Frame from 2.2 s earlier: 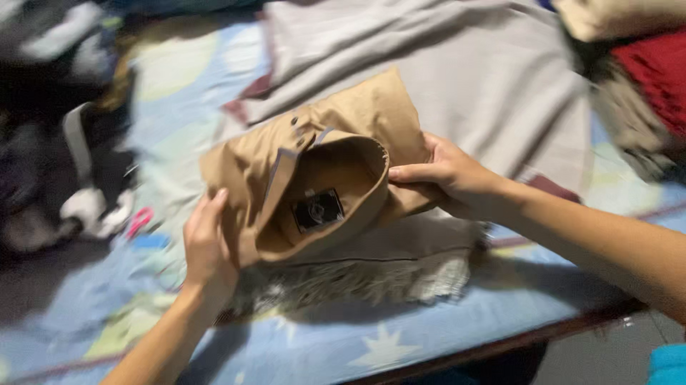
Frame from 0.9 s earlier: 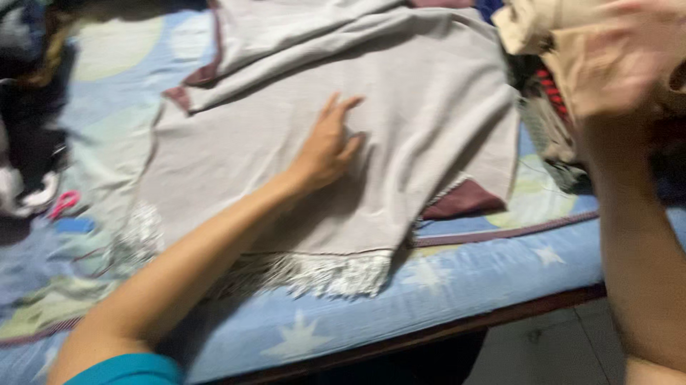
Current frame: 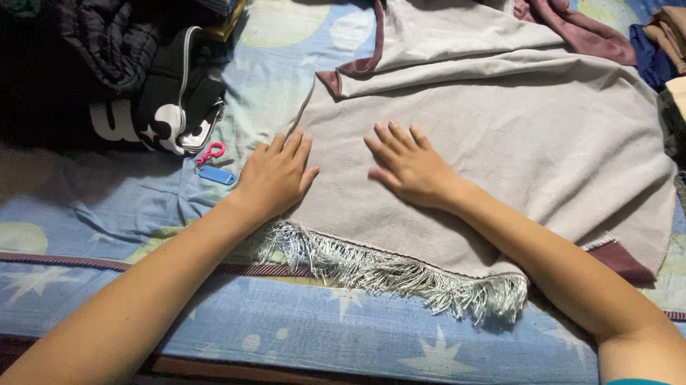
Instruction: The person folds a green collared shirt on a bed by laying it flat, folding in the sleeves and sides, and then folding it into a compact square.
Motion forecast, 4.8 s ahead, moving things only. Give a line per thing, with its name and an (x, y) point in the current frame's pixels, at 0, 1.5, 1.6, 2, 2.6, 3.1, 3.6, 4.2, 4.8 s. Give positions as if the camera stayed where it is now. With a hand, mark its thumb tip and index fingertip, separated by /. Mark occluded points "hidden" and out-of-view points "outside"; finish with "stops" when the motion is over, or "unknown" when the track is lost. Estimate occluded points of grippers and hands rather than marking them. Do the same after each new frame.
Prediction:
light grey fringed cloth: (477, 144) (477, 144) (477, 144) (477, 144) (477, 144) (477, 144) (477, 144) (474, 134) (515, 175)
dark green collared shirt: hidden hidden (9, 77) (296, 194) (483, 136) (482, 132) (506, 250) stops
left hand: (316, 172)/(307, 138) (140, 81)/(125, 77) (157, 89)/(139, 81) (276, 111)/(269, 101) (407, 91)/(418, 96) (424, 111)/(398, 75) (347, 249)/(365, 196) (277, 183)/(296, 179) (293, 319)/(303, 312)

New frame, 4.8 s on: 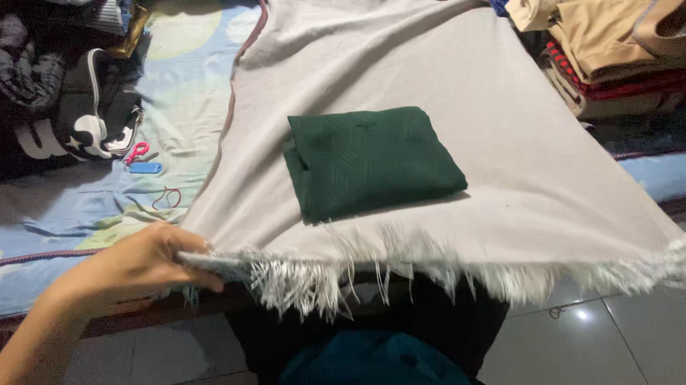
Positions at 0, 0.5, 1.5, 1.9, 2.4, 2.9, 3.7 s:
light grey fringed cloth: (391, 118) (382, 135) (375, 106) stops
dark green collared shirt: (373, 163) (373, 163) (373, 163) (373, 163) (356, 175) (355, 179) (358, 92)
left hand: (206, 285)/(219, 278) (184, 302)/(206, 282) (305, 60)/(301, 38) (275, 60)/(258, 42) stops
right hand: (552, 159)/(551, 152) (566, 163)/(565, 161) (349, 88)/(339, 65) (382, 69)/(383, 46) (336, 155)/(342, 156) (351, 172)/(325, 163) (398, 76)/(386, 59)

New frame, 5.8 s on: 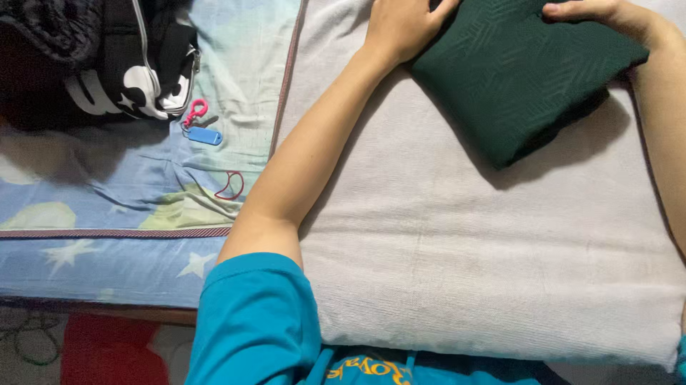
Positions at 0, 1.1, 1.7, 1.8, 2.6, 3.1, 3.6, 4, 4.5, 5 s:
dark green collared shirt: (522, 70) (508, 69) outside outside (493, 80) (493, 72) (457, 71) (458, 70) (441, 87) (458, 71)
left hand: outside/(438, 2) (466, 2)/(440, 11) outside outside (420, 62)/(430, 44) (432, 23)/(436, 10) outside (439, 15)/(418, 10) (438, 22)/(414, 18) (447, 17)/(443, 0)
right hand: (552, 19)/(555, 4) (548, 17)/(531, 24) outside outside (542, 68)/(555, 61) (555, 42)/(560, 25) (491, 36)/outside (493, 32)/outside (527, 41)/(537, 46) outside

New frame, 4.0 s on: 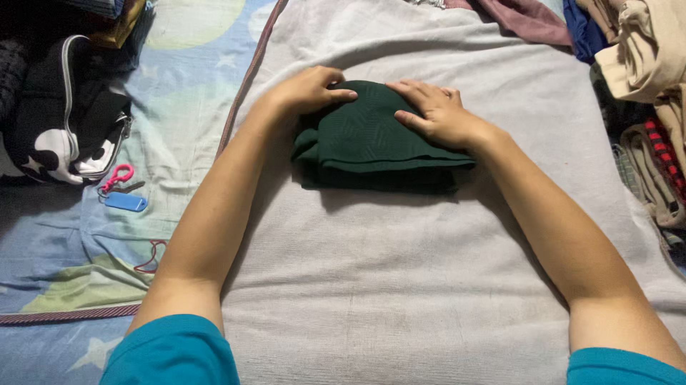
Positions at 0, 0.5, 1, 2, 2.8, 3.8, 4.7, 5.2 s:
dark green collared shirt: (377, 139) (364, 152) (376, 139) (387, 153) (387, 146) (417, 134) (383, 132) (382, 133)
left hand: (355, 97)/(339, 91) (351, 106)/(334, 98) (357, 103)/(356, 87) (375, 117)/(394, 53) (412, 176)/(450, 128) (362, 108)/(403, 69) (385, 109)/(396, 89) (384, 104)/(389, 85)
right hand: (397, 116)/(389, 86) (425, 123)/(436, 125) (440, 78)/(442, 70) (445, 57)/(432, 85) (455, 122)/(438, 122) (465, 106)/(460, 74) (462, 108)/(460, 71) (458, 108)/(457, 74)

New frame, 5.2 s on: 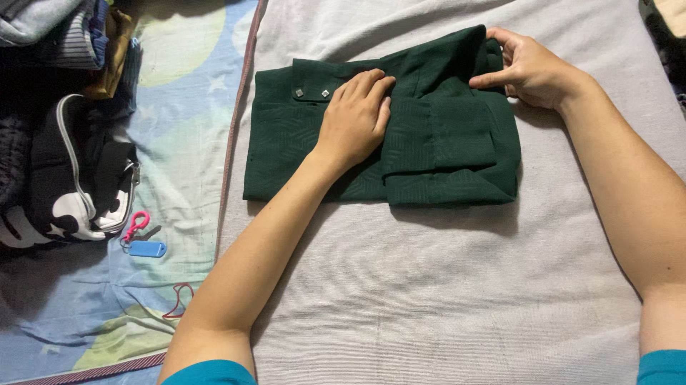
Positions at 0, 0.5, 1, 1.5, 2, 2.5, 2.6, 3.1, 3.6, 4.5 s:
dark green collared shirt: (391, 130) (390, 130) (391, 130) (390, 130) (395, 131) (441, 119) (464, 115) (459, 118) (455, 119) (399, 130)
left hand: (387, 100)/(390, 78) (386, 100)/(389, 79) (384, 100)/(388, 77) (383, 103)/(388, 79) (389, 100)/(392, 76) (391, 109)/(392, 67) (392, 107)/(392, 75) (313, 75)/(284, 59) (310, 85)/(291, 73) (195, 146)/(194, 116)
right hand: (473, 88)/(467, 49) (474, 81)/(467, 42) (457, 65)/(475, 29) (446, 73)/(441, 26) (431, 95)/(439, 87) (562, 45)/(558, 20) (616, 40)/(606, 19) (623, 64)/(617, 61) (606, 74)/(600, 67) (590, 71)/(599, 57)

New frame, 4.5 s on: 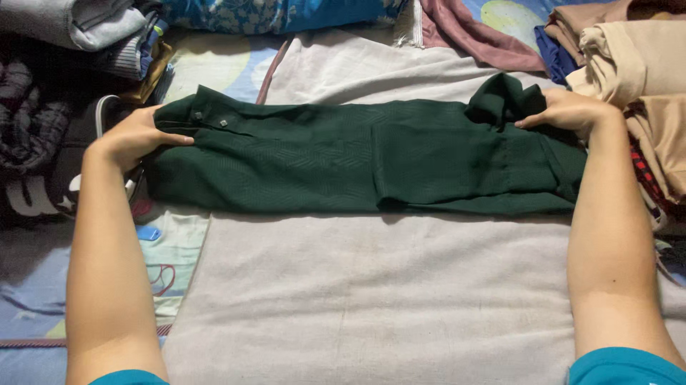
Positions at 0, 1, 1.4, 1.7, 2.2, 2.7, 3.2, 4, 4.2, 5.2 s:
dark green collared shirt: (370, 155) (365, 152) (365, 144) (371, 156) (366, 155) (364, 157) (365, 168) (353, 155) stops
left hand: (193, 143)/(196, 119) (187, 157)/(156, 120) (176, 168)/(172, 143) (261, 195)/(263, 163) (252, 193)/(253, 161) (251, 193)/(252, 163) (302, 154)/(307, 143) (366, 194)/(389, 142) (261, 155)/(285, 135) (199, 145)/(210, 128)
right hand: (521, 129)/(529, 120) (516, 127)/(511, 105) (505, 119)/(508, 92) (464, 89)/(473, 74) (472, 144)/(472, 135) (465, 105)/(465, 106) (371, 177)/(338, 124) (402, 143)/(400, 135) (404, 139)/(402, 135) (398, 130)/(400, 134)

